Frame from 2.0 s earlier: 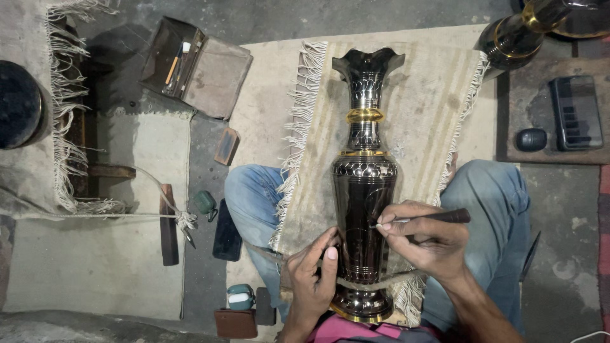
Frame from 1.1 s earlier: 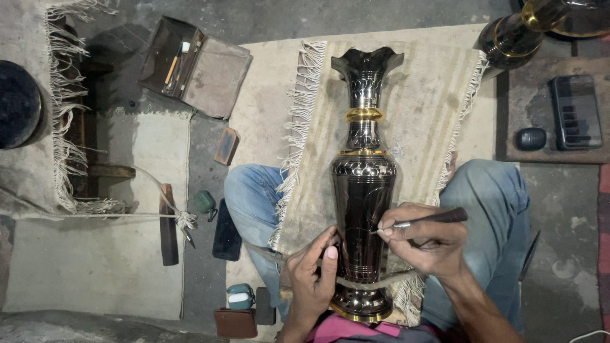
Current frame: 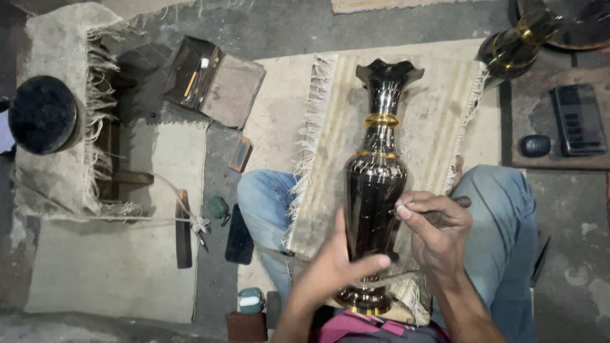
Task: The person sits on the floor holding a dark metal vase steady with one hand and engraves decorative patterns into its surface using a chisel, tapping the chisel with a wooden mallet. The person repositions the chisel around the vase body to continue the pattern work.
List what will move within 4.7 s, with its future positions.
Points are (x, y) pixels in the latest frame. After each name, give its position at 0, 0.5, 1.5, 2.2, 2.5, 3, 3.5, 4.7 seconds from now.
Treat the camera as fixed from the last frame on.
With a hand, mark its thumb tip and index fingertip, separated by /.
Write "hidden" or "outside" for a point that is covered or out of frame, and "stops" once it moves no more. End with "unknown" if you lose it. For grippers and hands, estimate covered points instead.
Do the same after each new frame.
dark metal vase with gold bands and fluted rim: (376, 187) (384, 190) (385, 200) (385, 200) (384, 199) stops
dark-handled engraving chisel: (432, 207) (444, 204) (452, 218) (450, 222) (447, 226) (444, 228) stops
left hand: (394, 255)/(353, 194) (396, 260)/(339, 196) (398, 277)/(341, 207) (399, 276)/(341, 205) (398, 276)/(341, 204) stops
right hand: (405, 213)/(413, 208) (409, 200)/(420, 195) (411, 203)/(420, 202) (408, 209)/(417, 209) (406, 213)/(414, 214) (404, 223)/(412, 221) (402, 233)/(409, 229) (400, 236)/(408, 233)

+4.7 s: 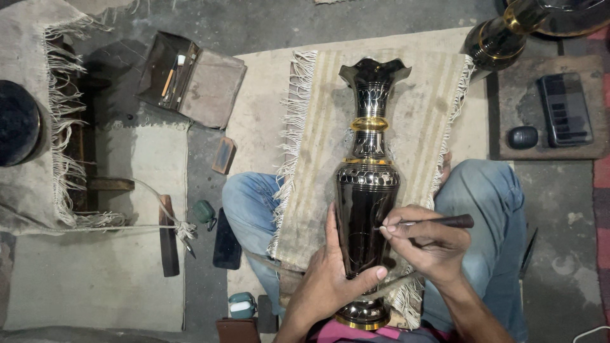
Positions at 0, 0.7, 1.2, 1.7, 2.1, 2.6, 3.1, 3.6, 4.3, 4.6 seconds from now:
dark-handled engraving chisel: (427, 224) (425, 226) (425, 228) (421, 221) (425, 211) (428, 209) (436, 221) (439, 226) stops
left hand: (383, 272)/(325, 202) (382, 272)/(326, 203) (382, 272)/(326, 203) (376, 275)/(339, 201) (384, 270)/(325, 214) stops
right hand: (387, 234)/(395, 232) (388, 238)/(396, 238) (387, 241)/(396, 241) (395, 237)/(402, 236) (396, 219)/(405, 215) (400, 211)/(411, 207) (399, 209)/(407, 207) (400, 211)/(410, 211) (398, 213)/(407, 212) (397, 216)/(406, 216)

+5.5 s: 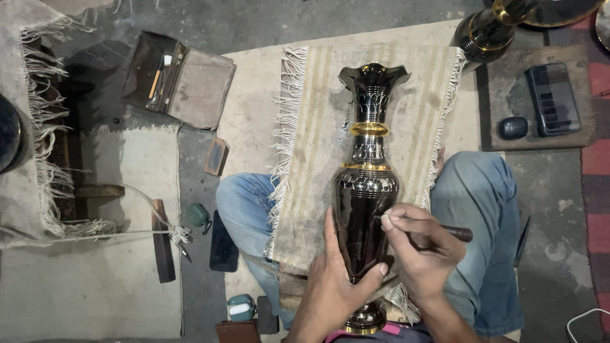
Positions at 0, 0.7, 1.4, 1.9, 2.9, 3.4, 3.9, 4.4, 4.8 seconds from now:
right hand: (388, 224)/(395, 223) (381, 235)/(390, 231) (380, 237)/(388, 236) (382, 240)/(387, 237) (379, 233)/(386, 230) (380, 234)/(388, 233) (382, 238)/(391, 237) (382, 241)/(392, 241) (383, 244)/(390, 243)

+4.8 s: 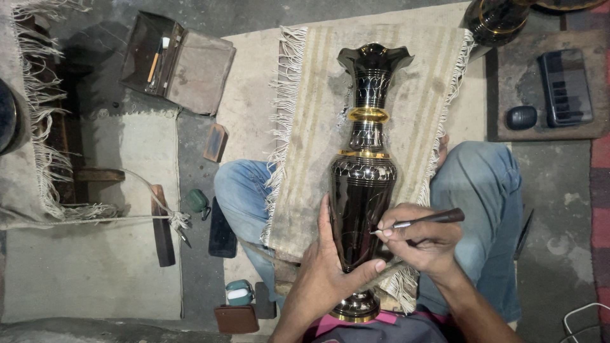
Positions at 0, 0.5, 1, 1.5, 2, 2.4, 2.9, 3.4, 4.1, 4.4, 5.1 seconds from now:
dark-handled engraving chisel: (418, 222) (418, 224) (416, 225) (419, 205) (414, 202) (424, 202) (427, 209) (428, 211) (424, 221) (423, 220) (420, 225)
left hand: (382, 264)/(317, 196) (383, 263)/(317, 195) (383, 263)/(317, 195) (370, 265)/(340, 193) (369, 258)/(326, 185) (377, 253)/(316, 195) (378, 261)/(317, 200) stops
right hand: (384, 234)/(391, 233) (383, 239)/(392, 238) (383, 242)/(394, 242) (391, 223)/(399, 217) (383, 208)/(392, 203) (386, 199)/(394, 193) (388, 198)/(396, 194) (388, 200)/(398, 197) (384, 209)/(391, 208) (382, 213)/(389, 213) (379, 228)/(386, 224)

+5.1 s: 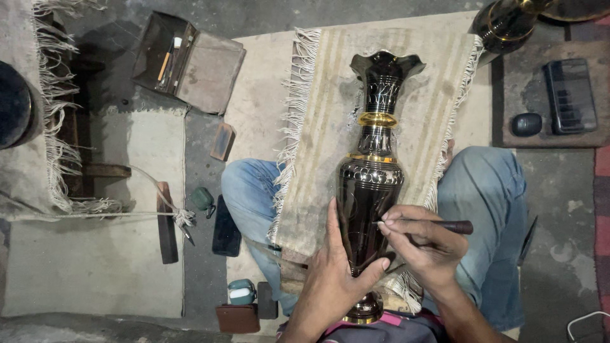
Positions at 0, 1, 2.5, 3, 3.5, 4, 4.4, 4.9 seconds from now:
dark-handled engraving chisel: (425, 225) (427, 225) (425, 229) (424, 230) (423, 232) (422, 226) (422, 214) (422, 207)
left hand: (384, 263)/(324, 199) (386, 263)/(324, 198) (385, 265)/(323, 200) (385, 264)/(324, 199) (385, 265)/(325, 199) (386, 265)/(324, 198) (375, 263)/(329, 199) (375, 258)/(333, 187)
right hand: (384, 228)/(392, 224) (385, 228)/(394, 227) (389, 241)/(395, 239) (389, 243)/(396, 243) (388, 245)/(395, 245) (393, 241)/(398, 242) (392, 228)/(401, 224) (391, 212)/(402, 208)

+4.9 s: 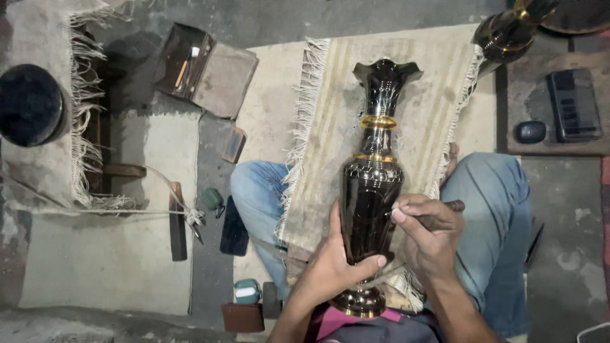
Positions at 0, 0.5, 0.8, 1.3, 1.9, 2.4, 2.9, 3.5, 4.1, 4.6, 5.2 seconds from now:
dark-handled engraving chisel: (428, 211) (428, 224) (425, 254) (429, 268) (300, 209) (298, 203) (325, 184) (349, 183) (343, 191) (339, 192) (343, 201)
wooden stick mallet: hidden hidden hidden hidden hidden hidden (484, 297) (469, 179) (429, 131) (438, 136) (401, 159)
left hand: (381, 258)/(341, 190) (389, 253)/(328, 194) (389, 252)/(328, 198) (389, 287)/(368, 238) (309, 218)/(307, 195) (305, 211)/(300, 189) (345, 205)/(333, 175) (359, 200)/(353, 172) (360, 204)/(344, 185) (360, 205)/(341, 191) (362, 207)/(338, 200)
right hand: (398, 216)/(408, 211) (411, 223)/(402, 211) (402, 256)/(398, 237) (401, 285)/(409, 232) (522, 214)/(528, 208) (508, 218)/(520, 210) (472, 289)/(490, 263) (450, 202)/(475, 185) (478, 148)/(458, 93) (498, 144)/(463, 87) (474, 183)/(419, 108)

